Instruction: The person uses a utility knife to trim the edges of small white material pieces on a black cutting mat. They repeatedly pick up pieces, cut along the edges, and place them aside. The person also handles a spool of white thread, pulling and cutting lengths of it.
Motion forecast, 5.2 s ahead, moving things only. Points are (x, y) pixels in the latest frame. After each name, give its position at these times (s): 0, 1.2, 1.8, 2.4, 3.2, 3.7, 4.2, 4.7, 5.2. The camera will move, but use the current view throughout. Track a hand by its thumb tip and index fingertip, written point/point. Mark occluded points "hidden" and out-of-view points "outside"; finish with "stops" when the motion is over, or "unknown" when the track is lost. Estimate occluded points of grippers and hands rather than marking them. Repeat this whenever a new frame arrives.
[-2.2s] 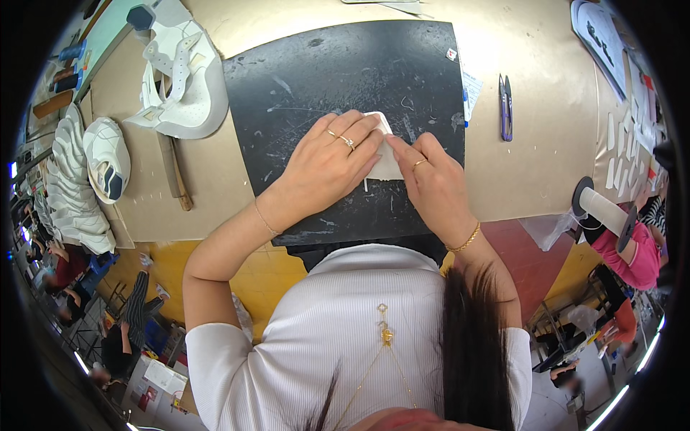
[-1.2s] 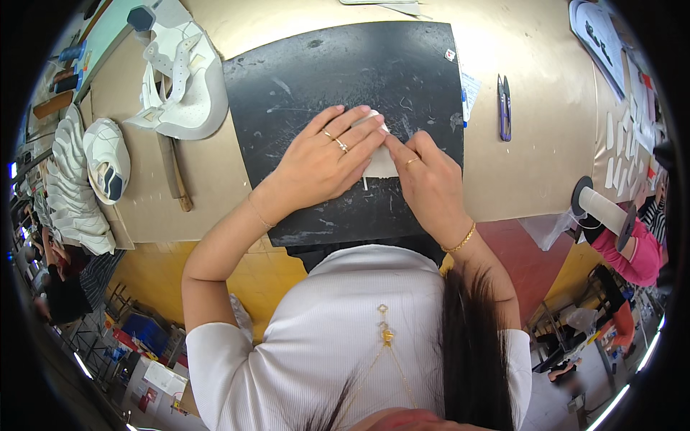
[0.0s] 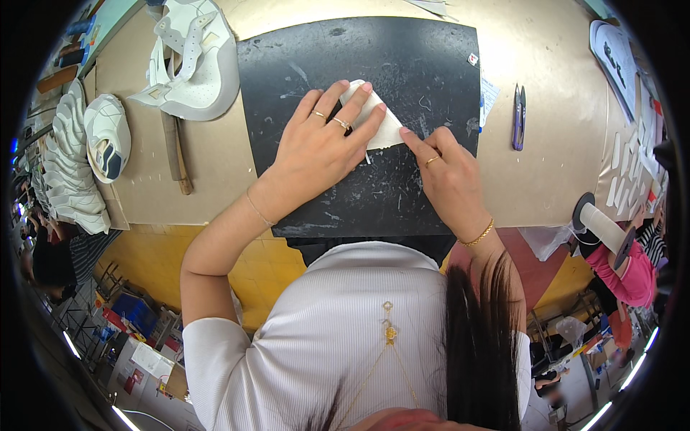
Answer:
white fabric shoe piece: (377, 121) (370, 110) (380, 120) (365, 131) (375, 148) (387, 127) (384, 129) (381, 116) outside
purple thread snips: (519, 119) (519, 119) (522, 115) (512, 133) (438, 146) (449, 137) (445, 132) (456, 125) (501, 132)
thin white tape: (399, 125) (409, 143) (439, 172) stops
left hand: (360, 137)/(378, 108) (380, 164)/(395, 131) (379, 145)/(395, 104) (353, 124)/(351, 97) (365, 143)/(367, 123) (373, 120)/(375, 100) (368, 126)/(370, 106) (365, 101)/(362, 82) (393, 12)/outside
right hand: (418, 155)/(403, 131) (423, 172)/(412, 150) (504, 122)/(516, 108) (512, 128)/(512, 113) (436, 155)/(443, 145) (443, 140)/(448, 133) (434, 137)/(441, 126) (451, 122)/(457, 114) (554, 97)/(579, 96)

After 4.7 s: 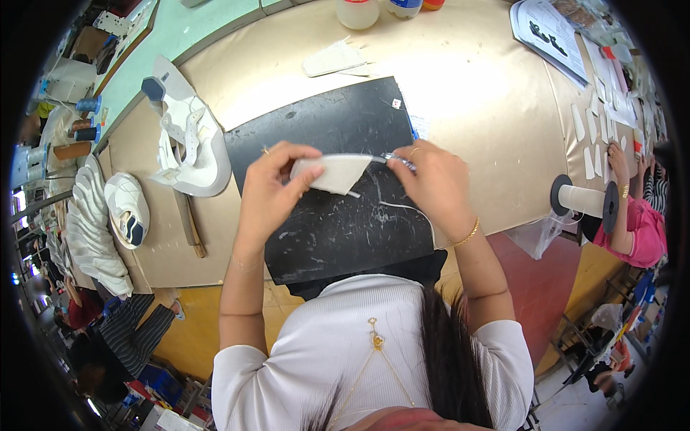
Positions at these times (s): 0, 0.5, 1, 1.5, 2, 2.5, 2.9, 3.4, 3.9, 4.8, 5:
white fabric shoe piece: (335, 171) (329, 56) stops
purple thread snips: (400, 162) (439, 152) stops
white fabric shoe piece: hidden hidden hidden hidden (531, 81) (478, 72) (478, 72) (478, 72) (478, 72) (478, 72) (427, 64)
pile of white fabric pieces: (592, 142) (592, 142) (582, 126) (579, 137) (550, 124) (531, 105) (516, 98) (485, 110) (488, 111) (467, 86) (467, 86)
left hand: (319, 163)/(315, 150) (334, 83)/(296, 47) (335, 94)/(309, 59) (341, 95)/(319, 64) (347, 90)/(328, 63) (352, 91)/(333, 65) (351, 91)/(333, 70) (351, 91)/(336, 76) (347, 92)/(333, 80) (378, 73)/(371, 50) (422, 69)/(421, 48)
right hand: (396, 161)/(402, 152) (493, 102)/(517, 90) (578, 112)/(593, 129) (574, 109)/(585, 122) (527, 87)/(542, 88) (534, 73)/(532, 69) (485, 92)/(505, 89) (556, 101)/(572, 108) (525, 113)/(539, 110) (433, 114)/(438, 104) (406, 140)/(411, 139)

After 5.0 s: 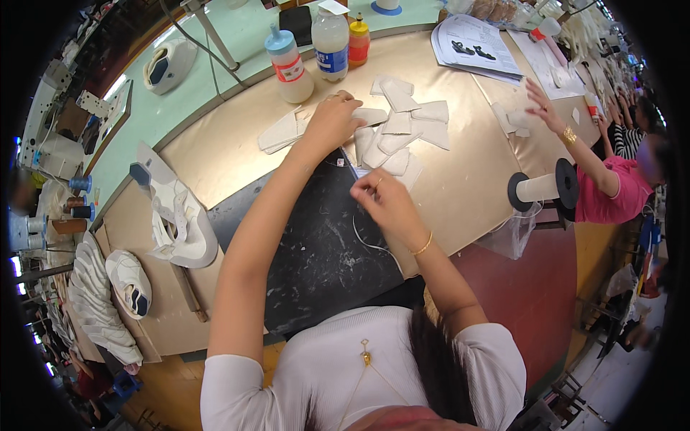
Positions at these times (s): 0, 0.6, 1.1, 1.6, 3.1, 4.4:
thin white tape: (369, 244) (365, 232) (349, 224) (330, 241) (385, 236) (398, 321)
white fabric shoe piece: (368, 116) (321, 120) (315, 242) (327, 247) (310, 251) (310, 251)
left hand: (361, 124)/(357, 104) (320, 129)/(312, 109) (315, 261)/(305, 241) (328, 277)/(320, 256) (226, 293)/(224, 293) (376, 313)/(371, 307)
right hand: (355, 191)/(361, 189) (363, 210)/(372, 205) (356, 233)/(363, 231) (329, 238)/(329, 230) (524, 187)/(527, 191) (490, 369)/(487, 376)

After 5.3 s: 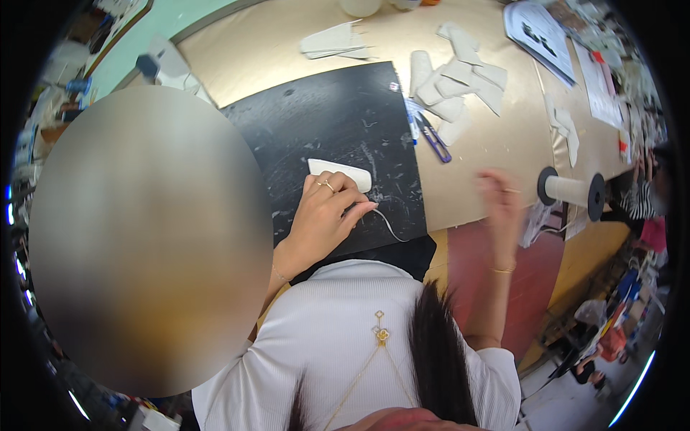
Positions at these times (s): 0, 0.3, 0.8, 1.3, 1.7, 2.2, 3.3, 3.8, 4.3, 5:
thin white tape: (386, 222) (373, 225) (362, 154) (314, 166) (313, 166) (311, 167) (346, 169) (341, 169) (347, 169) (367, 170)
left hand: (370, 210)/(361, 204) (342, 205)/(335, 202) (342, 213)/(335, 182) (331, 205)/(324, 181) (329, 206)/(321, 182) (329, 206)/(320, 182) (333, 207)/(323, 171) (353, 211)/(349, 177) (335, 202)/(331, 166) (344, 208)/(350, 186)
right hand: (484, 190)/(484, 179) (348, 211)/(344, 206) (358, 156)/(360, 157) (322, 164)/(330, 171) (319, 163)/(331, 171) (320, 163)/(328, 170) (361, 170)/(368, 174) (357, 170)/(368, 173) (357, 169)/(367, 172) (371, 167)/(377, 163)

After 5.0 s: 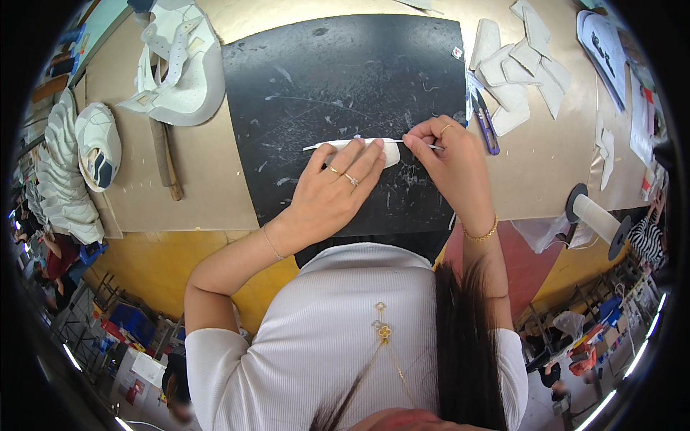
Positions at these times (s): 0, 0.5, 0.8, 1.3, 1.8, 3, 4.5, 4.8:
thin white tape: (401, 141) (401, 142) (401, 160) (395, 150) (396, 154) (378, 118) (381, 125) (396, 151)
white fabric shoe piece: (364, 152) (364, 153) (366, 151) (367, 151) (371, 149) (372, 152) (371, 162) (378, 151)
left hand: (365, 179)/(378, 156) (369, 182)/(381, 166) (368, 180)/(381, 170) (365, 179)/(381, 170) (364, 180)/(380, 167) (350, 147)/(369, 121) (353, 154)/(374, 123) (354, 152)/(382, 126)
right hand: (407, 139)/(414, 135) (409, 144)/(413, 141) (404, 171)/(401, 152) (396, 181)/(395, 155) (397, 181)/(392, 154) (392, 148)/(384, 130) (391, 161)/(382, 133) (410, 187)/(401, 164)

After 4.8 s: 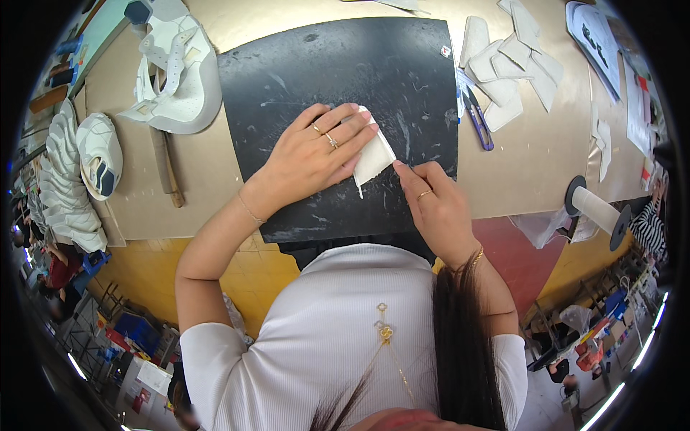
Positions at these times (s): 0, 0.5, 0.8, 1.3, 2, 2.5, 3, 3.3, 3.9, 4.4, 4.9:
purple thread snips: (478, 119) (478, 119) (478, 119) (481, 116) (408, 156) (432, 166) (416, 184) (417, 179) hidden hidden hidden
thin white tape: (389, 150) (390, 154) (413, 193) (413, 193) (413, 193) (413, 193) (413, 193) (413, 193) (421, 206) (409, 189) (430, 204)
white fabric shoe piece: (373, 152) (369, 145) (365, 151) (364, 150) (363, 154) (359, 160) (353, 177) (352, 179) outside stops
white fabric shoe piece: (484, 61) (484, 61) (484, 61) (484, 61) (484, 61) (484, 61) (484, 61) (484, 61) (484, 61) (476, 60) (457, 1)
left hand: (349, 154)/(376, 127) (354, 165)/(378, 142) (364, 152)/(377, 107) (359, 142)/(362, 107) (357, 159)/(367, 124) (352, 146)/(350, 112) (350, 164)/(336, 144) (347, 157)/(338, 137) (445, 25)/(440, 3) (476, 75)/(471, 40) (436, 3)/outside
right hand: (406, 185)/(395, 163) (404, 191)/(395, 164) (443, 141)/(449, 120) (482, 122)/(485, 113) (419, 153)/(408, 145) (422, 168)/(423, 149) (401, 183)/(406, 165) (401, 173)/(407, 159) (425, 187)/(439, 185) (405, 209)/(416, 202) (420, 215)/(437, 213)

